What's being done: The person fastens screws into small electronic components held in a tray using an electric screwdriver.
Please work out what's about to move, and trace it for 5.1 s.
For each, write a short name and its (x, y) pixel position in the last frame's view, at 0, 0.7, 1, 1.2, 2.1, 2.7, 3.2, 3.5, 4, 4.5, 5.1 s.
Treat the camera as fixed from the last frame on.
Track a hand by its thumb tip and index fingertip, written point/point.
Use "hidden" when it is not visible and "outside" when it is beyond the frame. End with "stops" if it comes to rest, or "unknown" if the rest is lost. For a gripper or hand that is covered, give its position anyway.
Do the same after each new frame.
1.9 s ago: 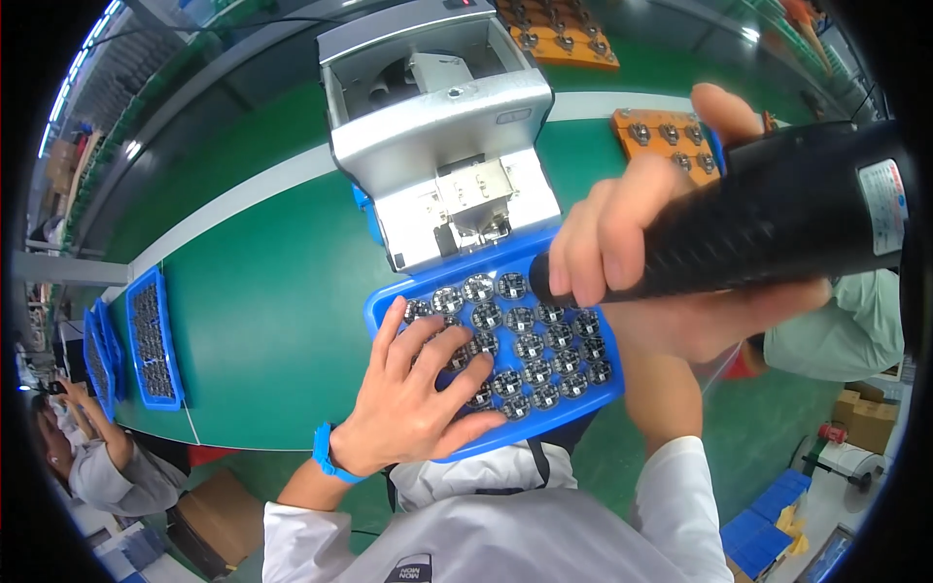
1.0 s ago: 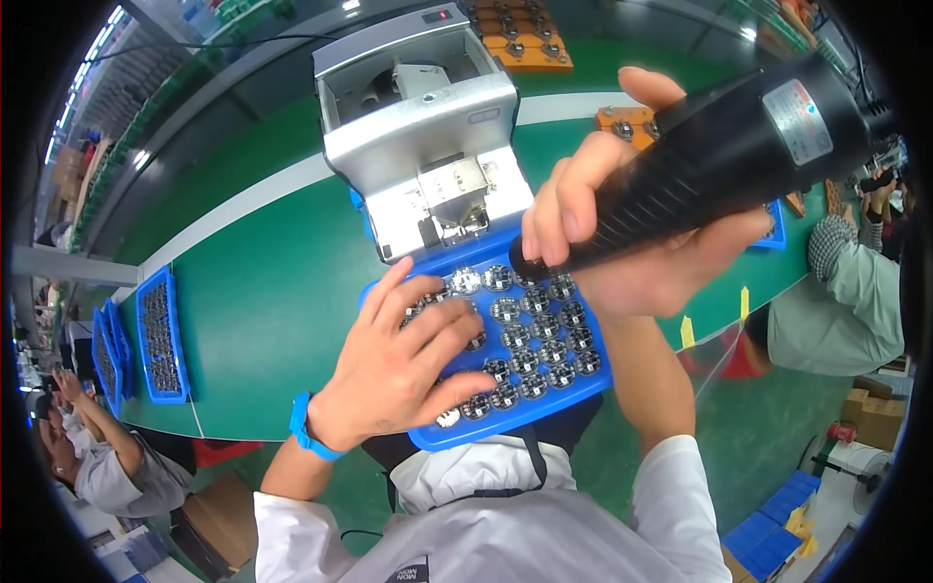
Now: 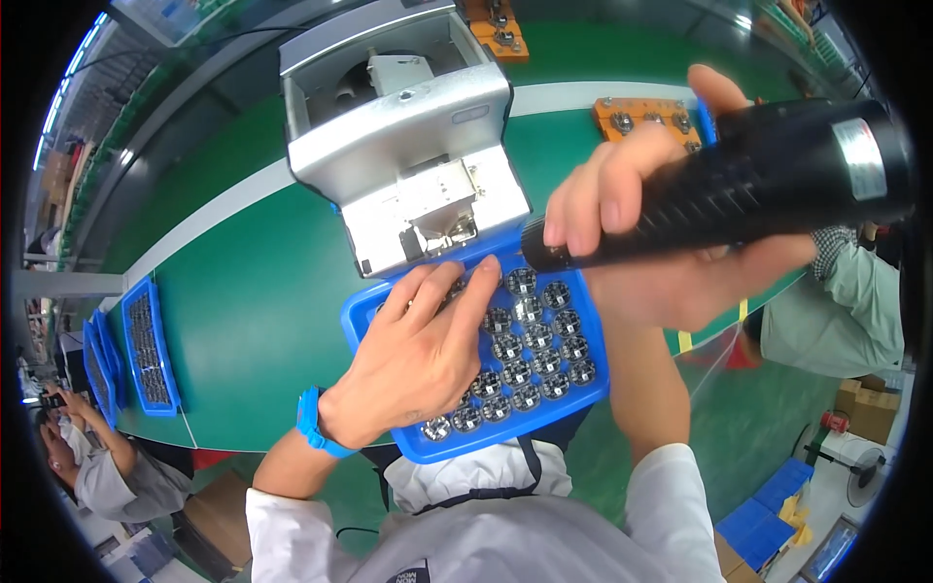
black electric screwdriver: (722, 187) (746, 120) (708, 123) (720, 139) (694, 128) (663, 126) (693, 96) (656, 74) (546, 39) (698, 264) (664, 239)
left hand: (461, 338)/(487, 267) (464, 323)/(491, 288) (508, 329)/(523, 271) (511, 335)/(523, 262) (358, 293)/(352, 281) (346, 323)/(343, 307) (359, 286)/(359, 271) (343, 301)/(333, 275) (423, 413)/(413, 396) (489, 448)/(470, 413) (520, 414)/(487, 322)
right hand: (817, 262)/(686, 43) (853, 219)/outside (801, 191)/(647, 12) (812, 193)/(678, 27) (811, 159)/(648, 7) (753, 114)/(611, 27) (867, 171)/(533, 94) (797, 298)/outside (540, 390)/outside (769, 387)/(559, 105) (691, 340)/(536, 155)

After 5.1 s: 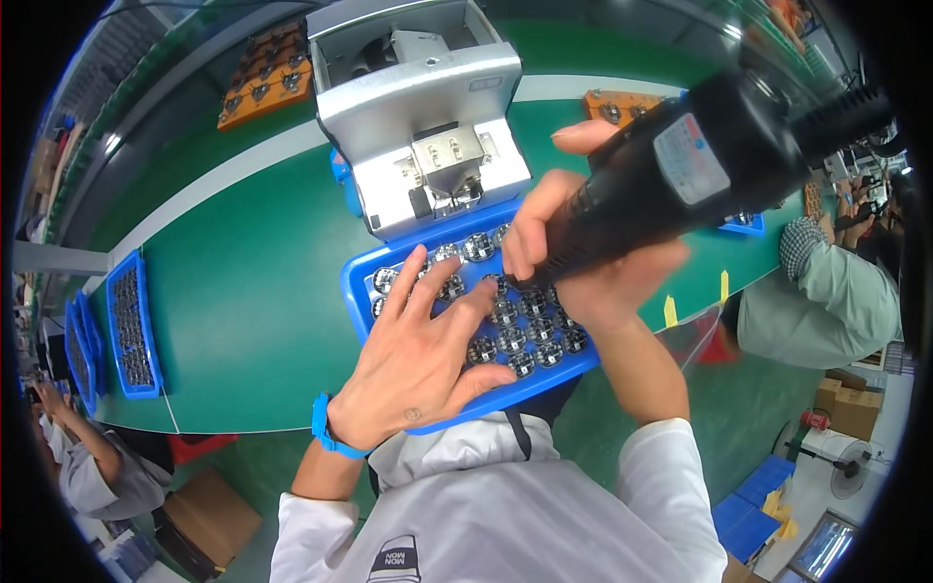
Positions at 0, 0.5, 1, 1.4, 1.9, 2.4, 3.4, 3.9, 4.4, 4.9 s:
black electric screwdriver: (656, 182) (653, 222) (667, 70) (657, 61) (631, 39) (614, 67) (644, 219) (622, 221) (578, 252) (585, 275)
small round metal component: (496, 287) (489, 283) (480, 275) (479, 276) (477, 276) (478, 279) hidden hidden hidden hidden
right hand: (689, 251)/(542, 122) (682, 275)/(511, 157) (747, 171)/(491, 102) (606, 84)/outside (627, 93)/(454, 84) (712, 147)/(481, 25) (677, 303)/(486, 171) (626, 350)/(487, 238) (585, 340)/(440, 212) (555, 311)/(430, 230)

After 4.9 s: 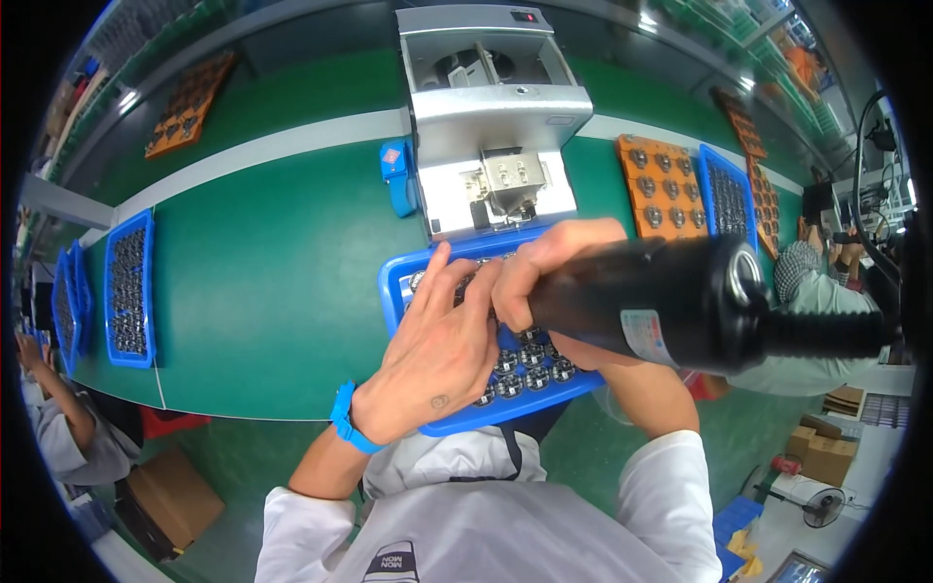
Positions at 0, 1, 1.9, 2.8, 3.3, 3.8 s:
black electric screwdriver: (641, 299) (648, 295) (645, 291) (709, 204) (720, 197) (704, 142)
left hand: (484, 332)/(501, 267) (485, 328)/(498, 266) (482, 327)/(491, 278) (457, 356)/(471, 314) (469, 432)/(415, 365) (432, 381)/(423, 365)
right hand: (620, 325)/(503, 243) (636, 357)/(519, 223) (625, 319)/(514, 210) (771, 225)/(717, 122) (800, 209)/(738, 93) (840, 191)/(718, 6)

